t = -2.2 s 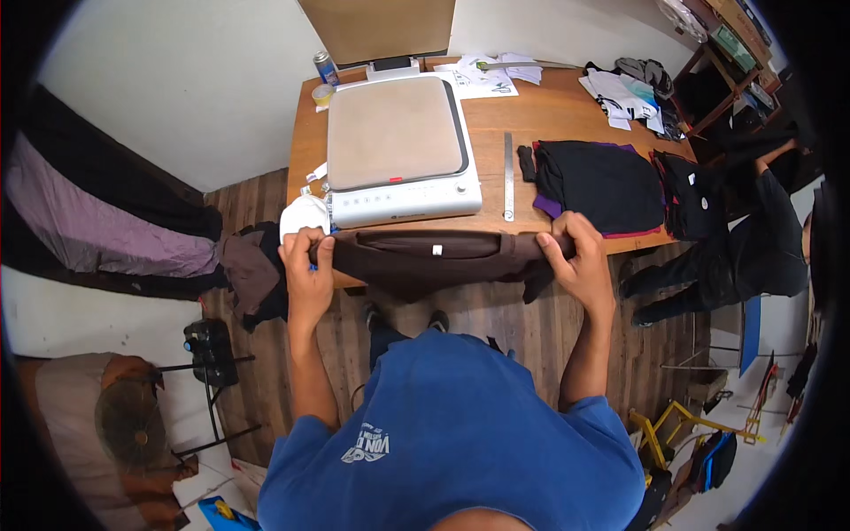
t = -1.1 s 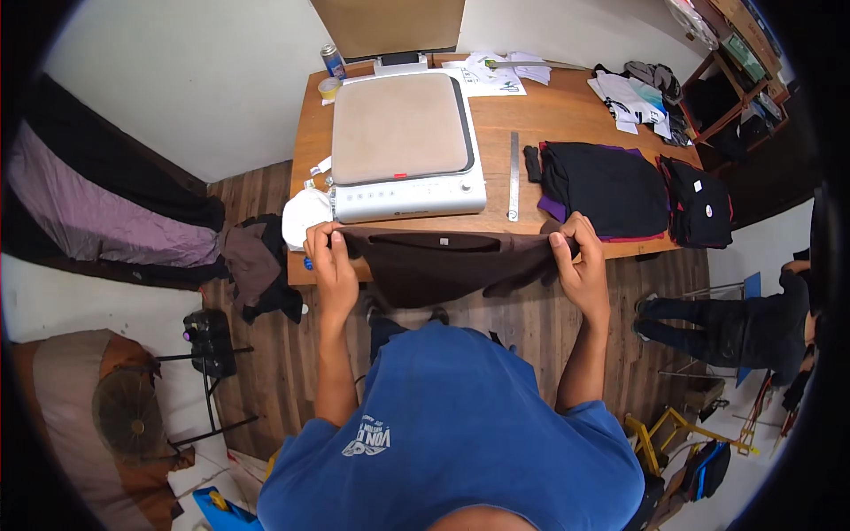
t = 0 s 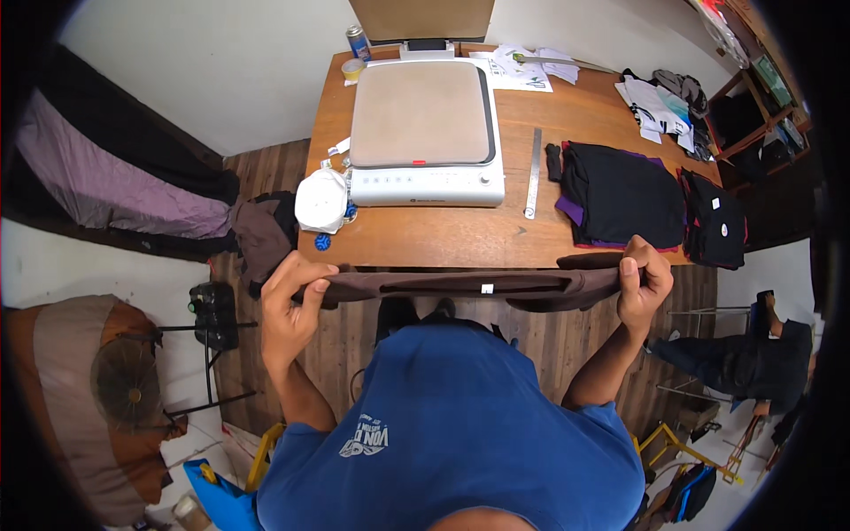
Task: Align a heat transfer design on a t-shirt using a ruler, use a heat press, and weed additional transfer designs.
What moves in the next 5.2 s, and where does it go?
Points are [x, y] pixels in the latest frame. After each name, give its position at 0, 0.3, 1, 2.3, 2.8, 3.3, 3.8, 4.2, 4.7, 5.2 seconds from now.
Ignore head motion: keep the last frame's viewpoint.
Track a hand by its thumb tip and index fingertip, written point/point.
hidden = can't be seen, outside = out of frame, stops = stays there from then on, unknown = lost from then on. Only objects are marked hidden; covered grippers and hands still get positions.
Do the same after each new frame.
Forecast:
brown t-shirt: [471, 285] [454, 290] [437, 332] [435, 326] [438, 323] [442, 321] [440, 319] [438, 316] [443, 294] [448, 267]
beige heat press platen: [420, 113] [420, 113] [435, 146] hidden [447, 146] [449, 148] [441, 135] [431, 120] stops
left hand: [321, 272]/[323, 265] [363, 270]/[365, 254] [445, 350]/[441, 339] [440, 342]/[439, 333] [442, 336]/[441, 327] [443, 334]/[443, 325] [443, 333]/[442, 324] [437, 329]/[437, 320] [433, 307]/[432, 273] [335, 236]/[332, 235]
right hand: [619, 252]/[626, 273] [543, 259]/[546, 274] [439, 217]/[435, 182] unknown

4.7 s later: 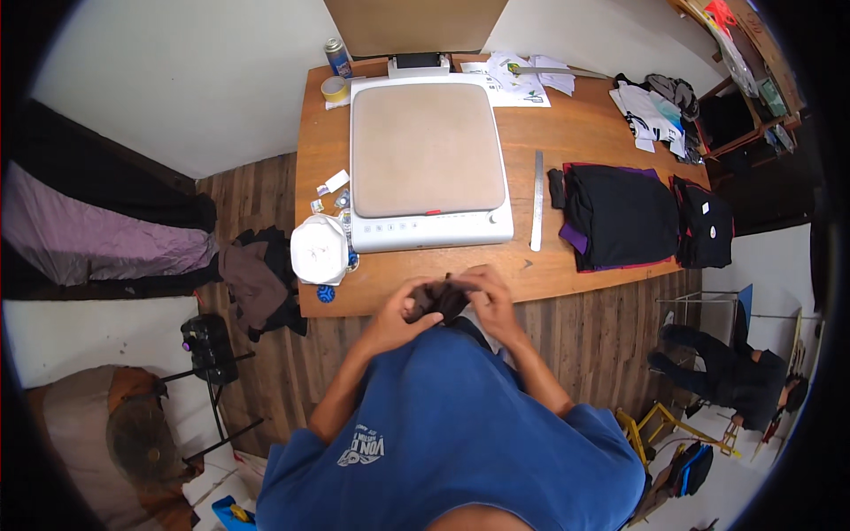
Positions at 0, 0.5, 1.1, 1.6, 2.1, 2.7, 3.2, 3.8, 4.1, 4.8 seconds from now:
brown t-shirt: [438, 300] [445, 281] [463, 284] [454, 209] [428, 202] [429, 238] [434, 227] [433, 199] [427, 185] [416, 188]
left hand: [430, 314]/[425, 279] [328, 260]/[324, 259] [290, 264]/[280, 270] [223, 109]/[217, 138] [324, 82]/[319, 85] [349, 127]/[345, 127] [365, 263]/[358, 256] [378, 311]/[356, 301] [360, 285]/[349, 286] [330, 293]/[324, 293]
right hand: [463, 288]/[453, 278] [570, 250]/[573, 247] [616, 255]/[620, 259] [668, 122]/[666, 129] [547, 86]/[545, 89] [505, 132]/[504, 135] [555, 259]/[557, 248] [523, 288]/[530, 288] [519, 278]/[525, 287] [512, 288]/[513, 290]

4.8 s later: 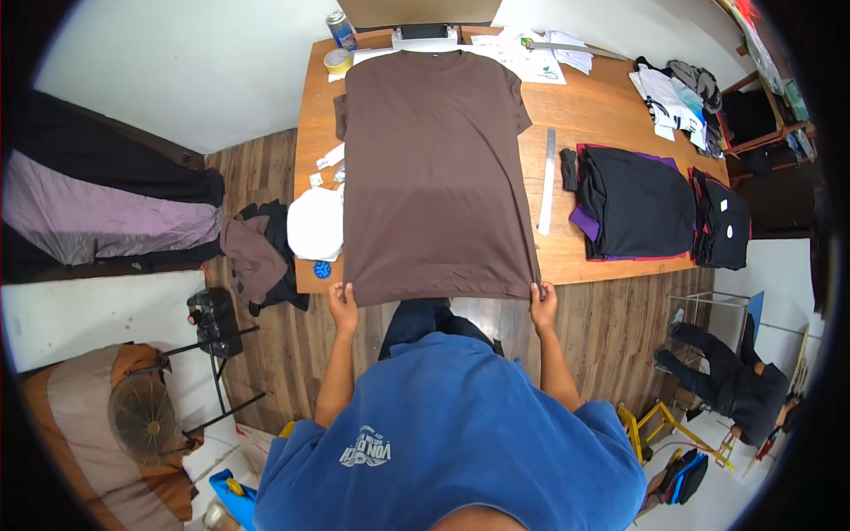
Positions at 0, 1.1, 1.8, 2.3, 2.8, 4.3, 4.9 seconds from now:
brown t-shirt: [433, 175] [428, 207] [426, 215] [425, 214] [426, 204] [423, 178] [428, 171]
left hand: [344, 279]/[339, 280] [372, 216]/[362, 199] [372, 244]/[363, 214] [333, 123]/[327, 120] [340, 126]/[334, 121] [414, 250]/[405, 211] [397, 301]/[392, 271]
right hand: [528, 280]/[530, 282] [492, 160]/[492, 138] [484, 108]/[483, 100] [487, 105]/[492, 106] [482, 124]/[477, 108] [502, 198]/[509, 177] [466, 273]/[464, 248]

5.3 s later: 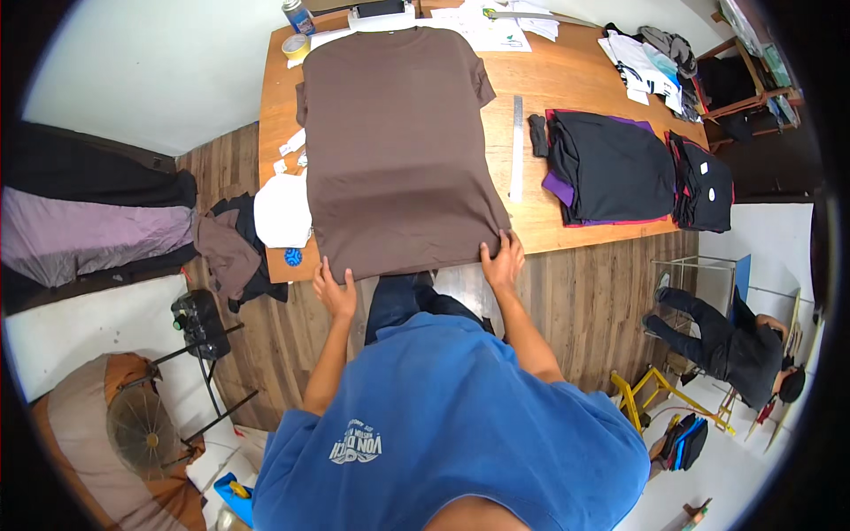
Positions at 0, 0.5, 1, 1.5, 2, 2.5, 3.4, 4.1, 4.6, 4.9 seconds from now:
round white cloth pad: [283, 211] [283, 211] [283, 211] [296, 209] [271, 142] [288, 143] stops
small white printed transfer: hidden hidden hidden hidden hidden [353, 239] [329, 236] hidden hidden hidden
left hand: [343, 266]/[324, 253] [329, 269]/[320, 256] [354, 285]/[344, 268] [326, 256]/[324, 248] [327, 190]/[323, 182] [335, 243]/[326, 233] [317, 244]/[310, 233] [342, 232]/[332, 218] [335, 250]/[320, 239] [335, 251]/[321, 240]
right hand: [486, 240]/[498, 229] [496, 255]/[505, 242] [492, 280]/[489, 261] [471, 268]/[474, 261] [486, 271]/[495, 268] [489, 274]/[499, 272] stops

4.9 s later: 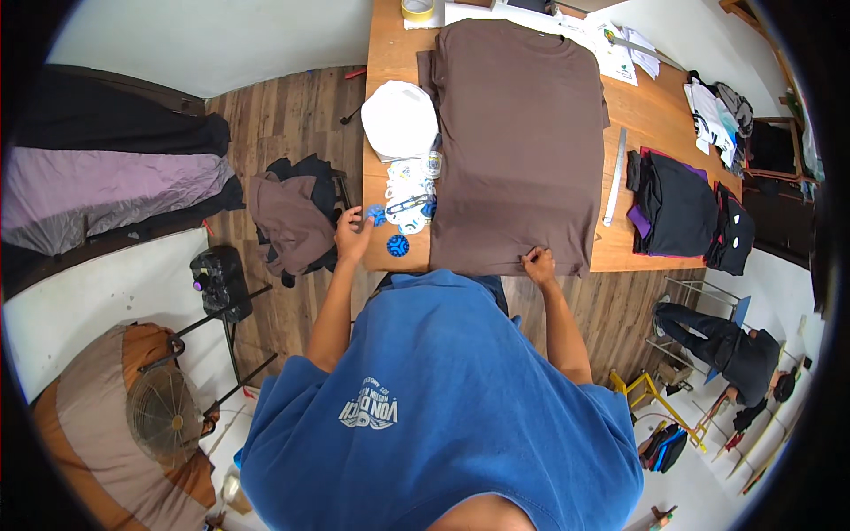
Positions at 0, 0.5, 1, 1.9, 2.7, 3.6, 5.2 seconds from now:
round white logo transfer: hidden hidden hidden [407, 188] [496, 119] [495, 106] [535, 95]
left hand: [368, 216]/[353, 202] [375, 204]/[355, 187] [406, 231]/[405, 221] [404, 202]/[395, 193] [483, 115]/[497, 110] [429, 145]/[424, 125] unknown
right hand: [516, 255]/[526, 257] [515, 254]/[522, 255] [512, 255]/[520, 257] [497, 258]/[506, 259] [449, 288]/[451, 282] [491, 157]/[490, 141] [498, 132]/[510, 115]

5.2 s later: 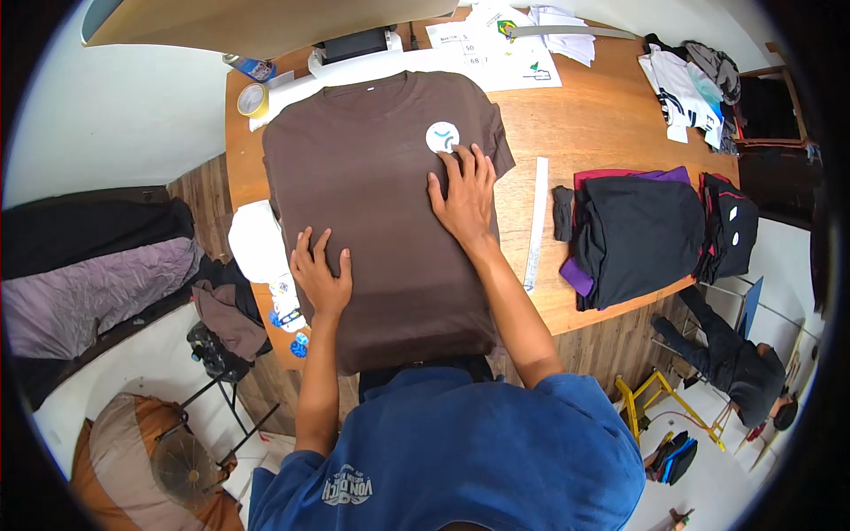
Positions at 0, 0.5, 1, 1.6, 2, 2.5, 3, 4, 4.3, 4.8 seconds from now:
steel ruler: [537, 223] [537, 223] [537, 223] [529, 216] [530, 220] [526, 217] [537, 203] [455, 158] stops
right hand: [430, 174]/[440, 151] [427, 171]/[436, 149] [490, 192]/[501, 177] [501, 270]/[515, 243] [506, 272]/[524, 257] [506, 263]/[521, 249] [521, 250]/[534, 228] [470, 225]/[476, 197] [464, 223]/[470, 193] [461, 222]/[466, 192]

